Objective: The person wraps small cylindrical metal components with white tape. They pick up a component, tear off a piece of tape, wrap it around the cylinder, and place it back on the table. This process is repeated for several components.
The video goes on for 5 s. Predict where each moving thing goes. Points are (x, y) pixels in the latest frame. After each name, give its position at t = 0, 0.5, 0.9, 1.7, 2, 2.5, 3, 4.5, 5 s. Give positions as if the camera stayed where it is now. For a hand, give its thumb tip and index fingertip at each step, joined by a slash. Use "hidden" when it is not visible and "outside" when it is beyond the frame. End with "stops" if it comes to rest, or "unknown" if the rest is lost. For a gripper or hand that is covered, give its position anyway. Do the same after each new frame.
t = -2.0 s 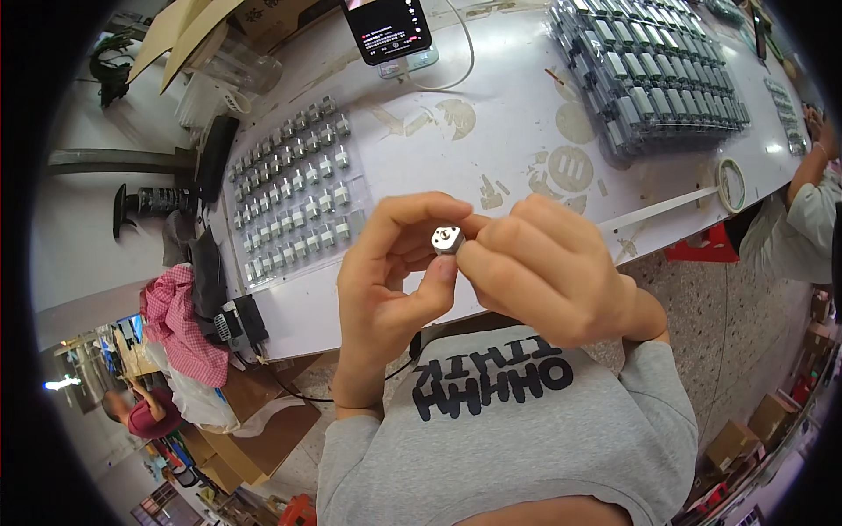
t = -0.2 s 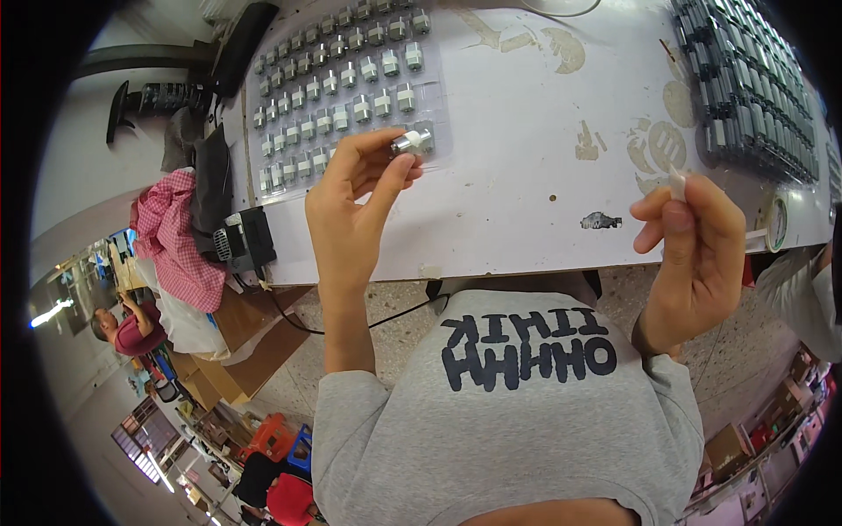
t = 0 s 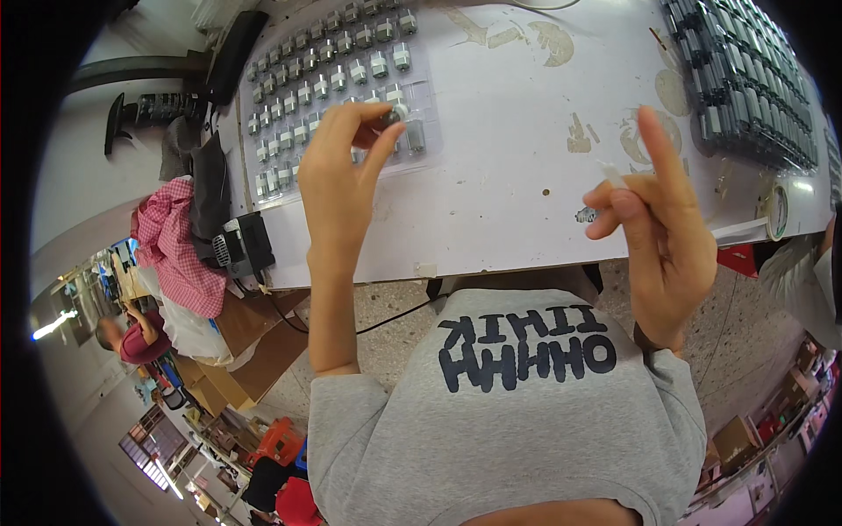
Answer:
small silver cylindrical motor: (393, 116) (415, 96) stops
small silver cylindrical motor: (416, 137) (416, 137) (416, 137) (420, 136) (423, 144) (555, 190) (626, 206) (612, 291) (632, 292)
roll of white tape: (776, 210) (787, 212) (788, 212) (817, 234) (821, 255) (822, 275) (814, 269) (799, 282) (799, 274)
left hand: (397, 130)/(388, 111) (413, 110)/(415, 90) (413, 146)/(406, 119) (422, 154)/(421, 127) (415, 159)/(416, 129) (533, 194)/(545, 141) (593, 217)/(597, 150) (598, 316)/(580, 213) (589, 293)/(587, 173)
right hand: (627, 195)/(629, 137) (611, 201)/(606, 181) (631, 197)/(626, 179) (606, 216)/(587, 185) (626, 205)/(614, 192) (615, 292)/(605, 251) (642, 258)/(629, 237) (629, 298)/(624, 280) (599, 297)/(601, 235)

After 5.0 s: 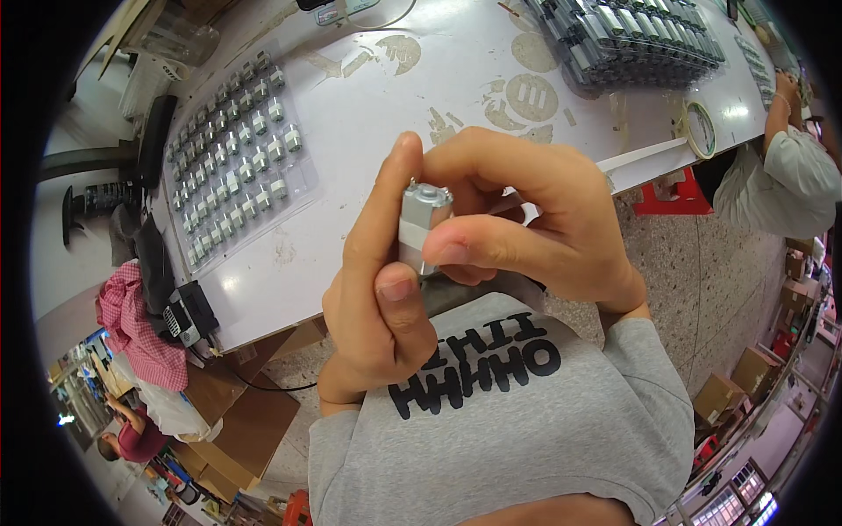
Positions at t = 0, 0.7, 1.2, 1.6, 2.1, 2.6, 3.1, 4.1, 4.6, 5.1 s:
small silver cylindrical motor: (422, 226) (423, 197) (427, 210) (426, 228) (449, 200) (474, 181) (464, 190) (495, 203) (511, 168) (492, 179)
roll of white tape: (699, 129) (703, 133) (708, 133) (711, 133) (719, 144) (723, 153) (721, 156) (730, 158) (728, 156) (725, 150)
left hand: (398, 249)/(385, 143) (447, 224)/(418, 149) (462, 238)/(408, 162) (474, 269)/(398, 176) (442, 268)/(403, 110) (487, 229)/(466, 131) (468, 221)/(474, 142) (519, 270)/(443, 141) (510, 185)/(493, 99) (511, 226)/(476, 128)
right hand: (432, 255)/(423, 196) (465, 201)/(471, 196) (466, 203)/(477, 207) (460, 222)/(467, 206) (479, 193)/(447, 183) (494, 205)/(501, 191) (514, 179)/(508, 170) (519, 184)/(497, 188) (508, 151)/(507, 168) (543, 200)/(544, 181)

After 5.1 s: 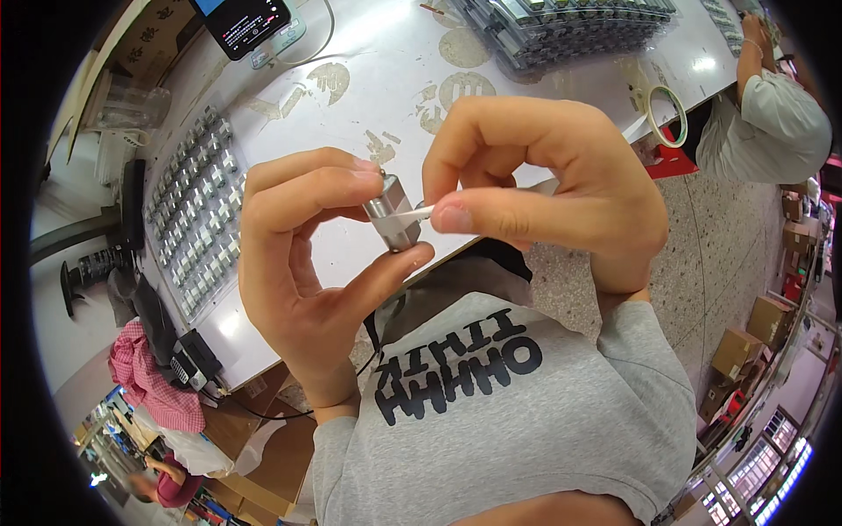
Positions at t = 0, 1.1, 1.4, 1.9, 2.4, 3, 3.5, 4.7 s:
small silver cylindrical motor: (392, 214) (422, 230) (417, 192) (393, 170) (416, 187) (286, 214) (280, 230) (256, 225)
roll of white tape: (666, 116) (673, 117) (670, 118) (669, 117) (608, 156) hidden hidden hidden
left hand: (432, 251)/(355, 174) (458, 301)/(363, 180) (420, 239)/(364, 140) (408, 196)/(363, 146) (416, 209)/(422, 172) (297, 230)/(292, 179) (296, 246)/(268, 213) (262, 247)/(256, 236)
right hand: (445, 226)/(448, 203) (456, 248)/(477, 227) (467, 201)/(472, 190) (441, 184)/(436, 175) (437, 220)/(415, 212) (629, 160)/(600, 180) (613, 171)/(597, 179) (559, 202)/(551, 207)

